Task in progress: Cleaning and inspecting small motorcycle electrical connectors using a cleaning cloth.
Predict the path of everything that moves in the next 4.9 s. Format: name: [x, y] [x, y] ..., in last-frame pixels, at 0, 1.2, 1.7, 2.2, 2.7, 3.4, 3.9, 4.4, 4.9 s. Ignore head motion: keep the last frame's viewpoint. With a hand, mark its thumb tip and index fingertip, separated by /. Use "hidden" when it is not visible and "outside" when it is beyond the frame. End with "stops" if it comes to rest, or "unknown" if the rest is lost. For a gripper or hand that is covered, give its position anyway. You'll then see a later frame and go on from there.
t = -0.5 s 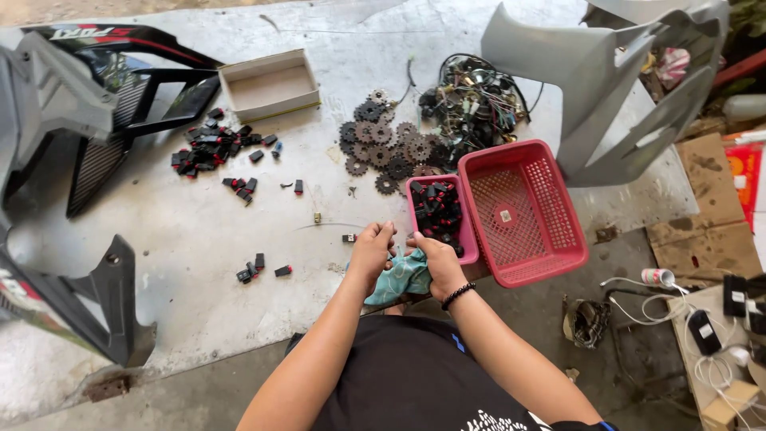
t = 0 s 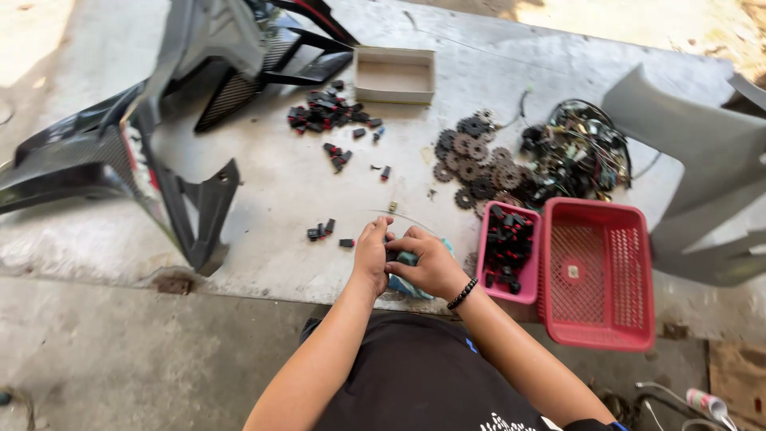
teal cleaning cloth: [409, 280] [406, 253] [400, 250] [404, 247] [431, 257] [457, 264] [448, 255] [433, 260] [432, 263]
small black and red connector: [390, 253] [391, 245] [390, 237] [395, 231] [425, 222] [426, 226] [428, 229] [417, 236] [415, 238]
left hand: [378, 216]/[389, 220] [398, 230]/[402, 241] [390, 223]/[396, 231] [391, 222]/[395, 231] [421, 219]/[424, 227] [446, 228]/[448, 230] [441, 236]/[430, 222] [422, 240]/[423, 218] [420, 241]/[419, 222]
right hand: [388, 268]/[386, 249] [405, 226]/[402, 223] [398, 225]/[401, 221] [396, 223]/[399, 216] [445, 212]/[447, 230] [496, 246]/[490, 244] [469, 231]/[468, 225] [433, 226]/[431, 228] [426, 231]/[424, 235]

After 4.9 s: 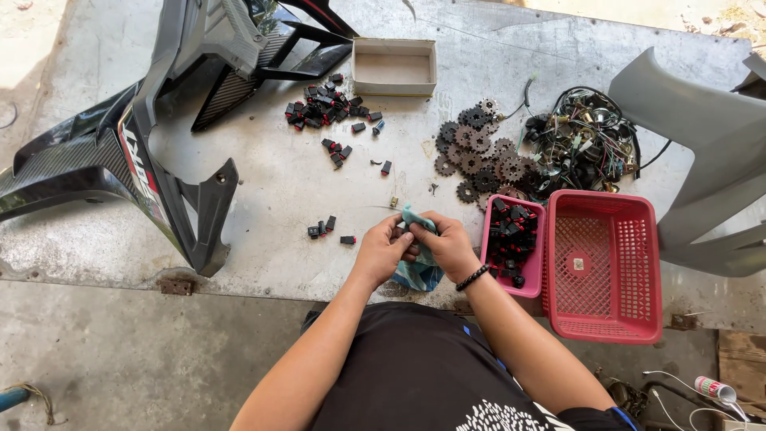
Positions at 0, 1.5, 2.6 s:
teal cleaning cloth: [419, 256] [421, 254] [442, 280]
small black and red connector: [403, 231] [415, 228] [497, 224]
left hand: [408, 234]/[407, 215] [415, 229]/[412, 227] [480, 230]/[486, 219]
right hand: [412, 224]/[411, 229] [427, 223]/[424, 221] [465, 241]/[463, 250]

